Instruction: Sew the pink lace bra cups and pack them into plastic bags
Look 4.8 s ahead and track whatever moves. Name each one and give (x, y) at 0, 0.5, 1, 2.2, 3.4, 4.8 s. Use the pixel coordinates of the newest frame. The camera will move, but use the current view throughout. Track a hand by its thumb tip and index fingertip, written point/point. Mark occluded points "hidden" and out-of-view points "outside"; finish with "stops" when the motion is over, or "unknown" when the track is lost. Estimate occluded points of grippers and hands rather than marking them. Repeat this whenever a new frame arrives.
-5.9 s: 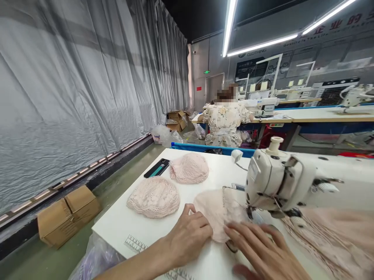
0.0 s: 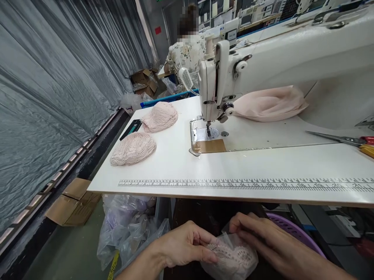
pink lace bra cup with sheer lining: (231, 255) (218, 257) (217, 258) (228, 276) (219, 265) (207, 252)
left hand: (226, 262)/(233, 255) (204, 253)/(212, 249) (213, 261)/(212, 257) outside/(212, 279) outside/(215, 270) (207, 246)/(201, 248)
right hand: (238, 233)/(230, 237) (241, 274)/(220, 249) (233, 268)/(230, 266) (241, 279)/outside outside/(239, 273) (218, 242)/(212, 232)

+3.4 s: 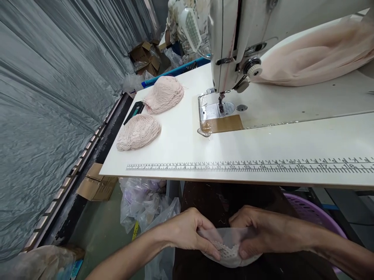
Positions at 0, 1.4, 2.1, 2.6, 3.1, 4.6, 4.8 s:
pink lace bra cup with sheer lining: (230, 247) (217, 233) (212, 217) (220, 239) (225, 242) (231, 245) (234, 247)
left hand: (231, 270)/(225, 249) (218, 230)/(210, 229) (207, 233)/(196, 191) (229, 264)/(207, 242) (231, 261)/(224, 243) (236, 256)/(229, 245) (234, 257)/(231, 247)
right hand: (245, 262)/(252, 254) (229, 223)/(222, 213) (216, 218)/(215, 227) (227, 239)/(229, 245) (228, 237)/(238, 243) (236, 252)/(241, 251) (242, 255)/(250, 257)

